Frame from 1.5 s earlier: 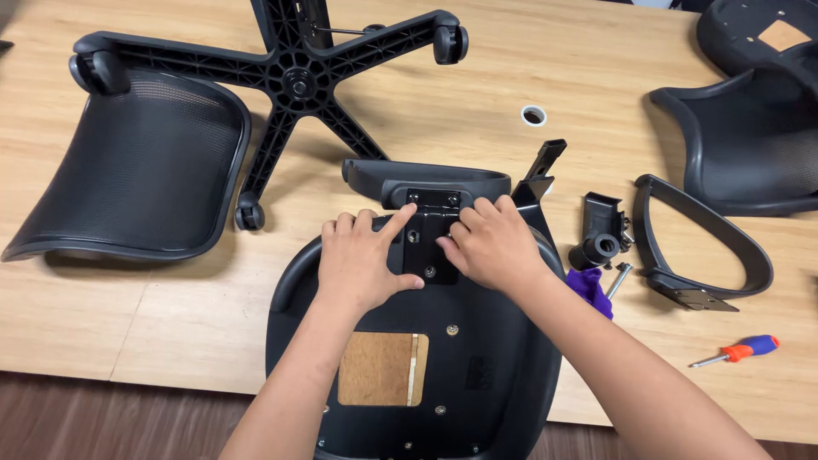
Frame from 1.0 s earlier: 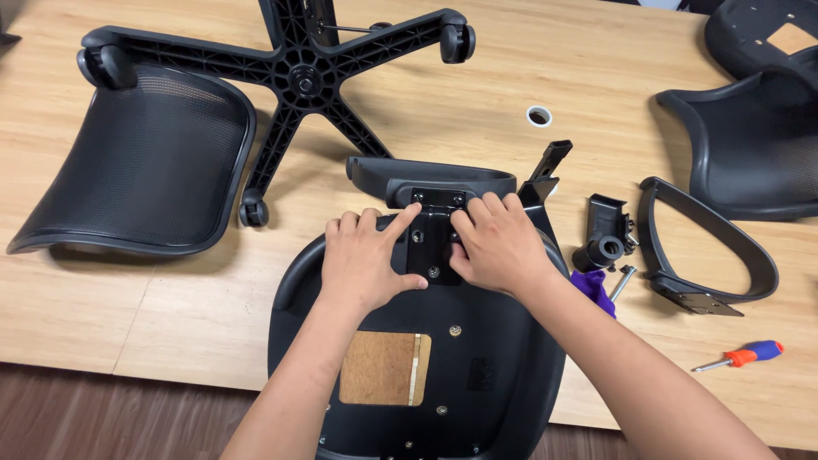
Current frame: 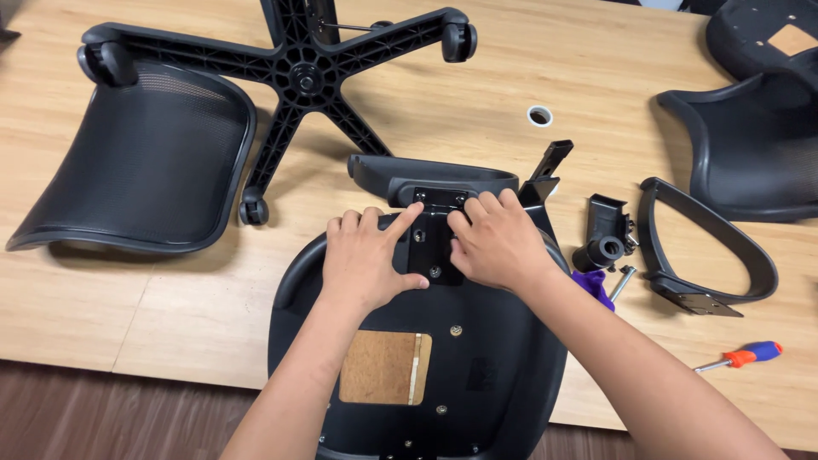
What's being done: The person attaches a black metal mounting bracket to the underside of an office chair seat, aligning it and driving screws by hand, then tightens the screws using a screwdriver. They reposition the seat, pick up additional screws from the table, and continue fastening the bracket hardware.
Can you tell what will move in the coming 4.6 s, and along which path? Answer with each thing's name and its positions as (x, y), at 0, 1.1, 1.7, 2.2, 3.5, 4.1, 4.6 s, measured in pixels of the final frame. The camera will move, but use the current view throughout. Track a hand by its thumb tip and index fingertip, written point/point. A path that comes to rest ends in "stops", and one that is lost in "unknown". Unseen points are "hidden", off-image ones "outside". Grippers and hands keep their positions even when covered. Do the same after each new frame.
black chair seat: (418, 345) (417, 346) (418, 340) (419, 344) (421, 345) (422, 344) (425, 321)
right hand: (456, 244)/(466, 229) (460, 245)/(467, 229) (455, 246)/(465, 232) (457, 245)/(467, 236) (460, 237)/(477, 238) (475, 227)/(490, 227) (606, 251)/(611, 254)

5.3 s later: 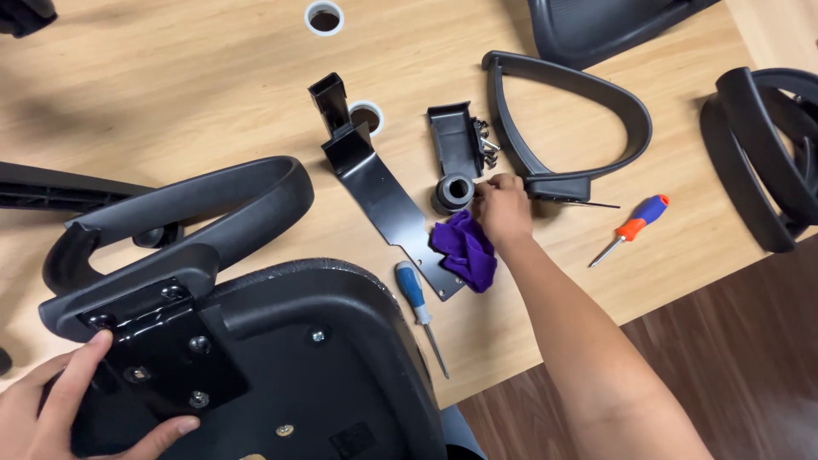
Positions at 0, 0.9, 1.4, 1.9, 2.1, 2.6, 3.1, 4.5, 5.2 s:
black chair seat: (262, 377) outside outside outside outside outside outside outside outside
black armrest with metal bracket: (153, 287) (167, 280) (163, 295) (170, 285) (171, 285) (164, 290) (167, 290) (165, 290) (160, 292)
small dark screw: hidden (343, 226) (260, 289) (179, 349) (171, 359) hidden hidden (158, 363) hidden
left hand: (190, 409)/(103, 334) (214, 402)/(134, 312) (219, 406)/(142, 310) (224, 403)/(151, 305) (225, 401)/(152, 303) (219, 403)/(141, 306) (213, 407)/(143, 307) (220, 399)/(137, 307) (216, 402)/(137, 306)
right hand: (483, 203)/(476, 190) (359, 231)/(346, 211) (187, 362)/(172, 348) (200, 330)/(187, 315) (194, 345)/(179, 332) (394, 424)/(390, 416) outside (173, 341)/(160, 335) (185, 345)/(179, 340)

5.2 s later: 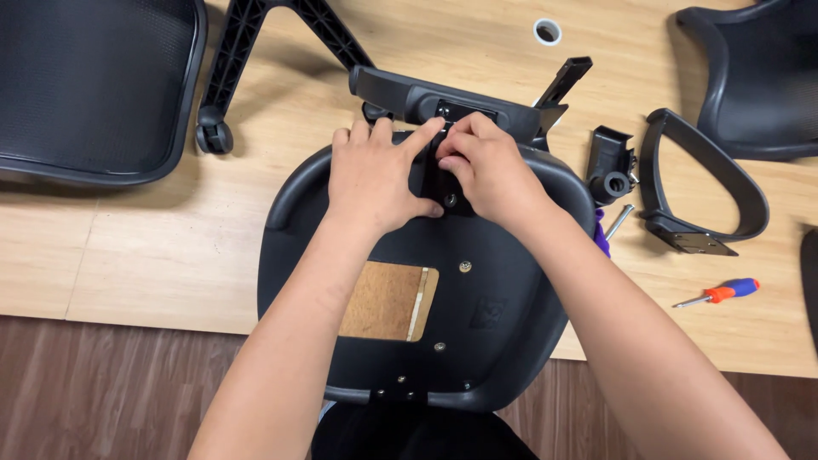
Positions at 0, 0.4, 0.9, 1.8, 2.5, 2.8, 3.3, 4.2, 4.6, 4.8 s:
right hand: (446, 161)/(446, 155) (444, 166)/(440, 151) (433, 168)/(452, 161) (448, 172)/(475, 163) (453, 202)/(455, 193) (454, 206)/(450, 193) (442, 210)/(456, 199) (440, 212)/(456, 200) (437, 209)/(455, 200) (431, 206)/(458, 203)

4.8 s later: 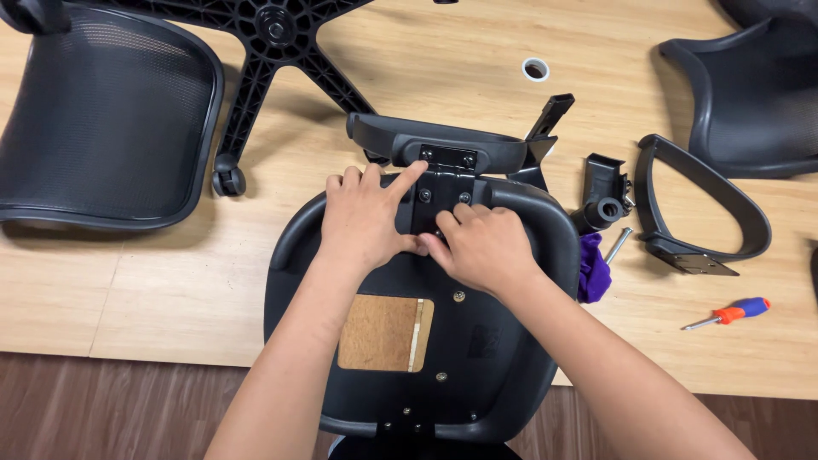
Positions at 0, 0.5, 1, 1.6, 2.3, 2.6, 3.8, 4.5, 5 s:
black chair seat: (422, 304) (420, 306) (419, 305) (416, 306) (414, 310) (416, 307) (397, 312) stops
black armrest with metal bracket: (444, 156) (442, 156) (441, 156) (439, 157) (440, 156) (442, 156) (427, 159) stops
left hand: (421, 252)/(419, 162) (421, 255)/(422, 163) (423, 255)/(420, 162) (420, 253)/(419, 162) (421, 255)/(416, 163) (421, 257)/(416, 164) (407, 262)/(406, 168) (405, 262)/(404, 169) (406, 264)/(392, 158)
right hand: (426, 237)/(452, 234) (430, 239)/(448, 233) (431, 234)/(454, 232) (427, 234)/(457, 243) (419, 208)/(434, 185) (419, 208)/(428, 180) (410, 219)/(416, 200) (405, 208)/(423, 201) (407, 208)/(416, 189)

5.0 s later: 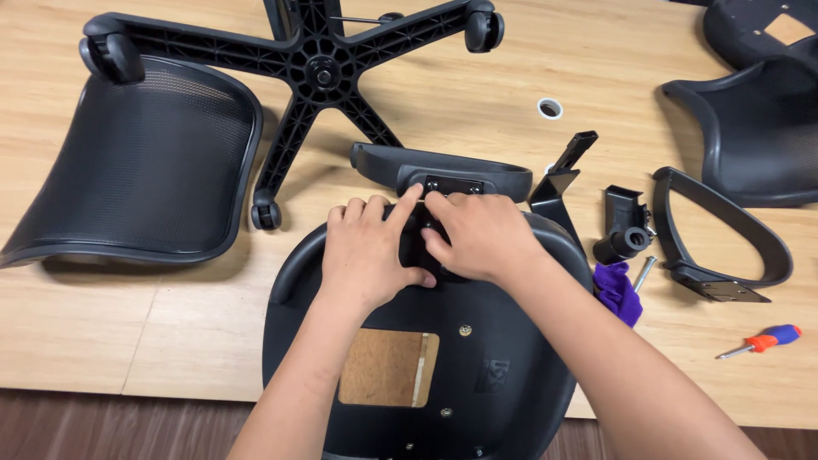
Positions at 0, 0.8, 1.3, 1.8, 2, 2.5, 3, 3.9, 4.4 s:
black chair seat: (426, 340) (430, 338) (437, 333) (446, 315) (453, 312) (459, 322) (451, 333) stops
black armrest with metal bracket: (449, 184) (448, 185) (460, 183) (470, 176) (471, 176) (478, 178) (468, 185) (465, 190) (463, 191)
left hand: (432, 287)/(417, 185) (434, 283)/(399, 199) (440, 277)/(406, 195) (454, 272)/(457, 177) (453, 270)/(456, 182) (454, 271)/(453, 184) (452, 281)/(427, 181) (449, 283)/(446, 199) (447, 281)/(440, 197)
right hand: (431, 232)/(439, 214) (445, 232)/(462, 221) (518, 242)/(533, 203) (516, 232)/(533, 200) (546, 220)/(549, 196) (526, 248)/(542, 198) (477, 284)/(500, 195) (544, 243)/(552, 210) (555, 301)/(556, 286)

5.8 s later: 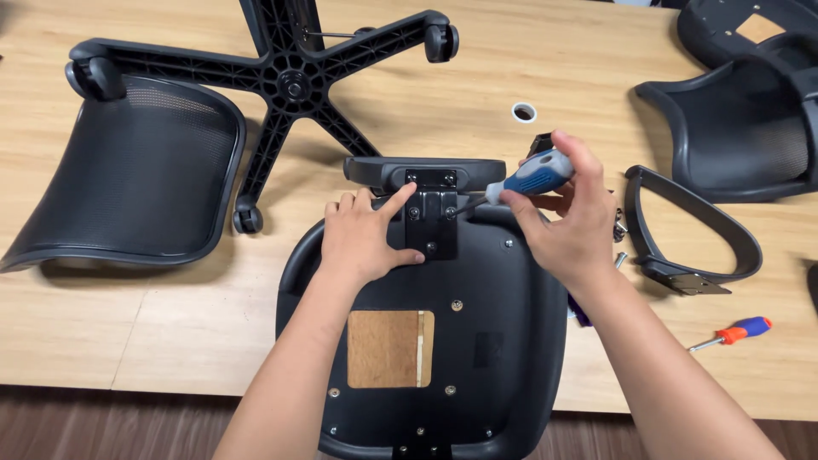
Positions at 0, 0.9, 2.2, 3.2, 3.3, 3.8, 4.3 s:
blue and gray screwdriver: (518, 183) (493, 195) (480, 196) (482, 198) (482, 209) (475, 238) (455, 254)
right hand: (505, 193)/(556, 134) (478, 203)/(524, 176) (468, 214)/(498, 183) (466, 214)/(485, 178) (466, 228)/(481, 185) (468, 259)/(475, 220) (455, 276)/(441, 235)

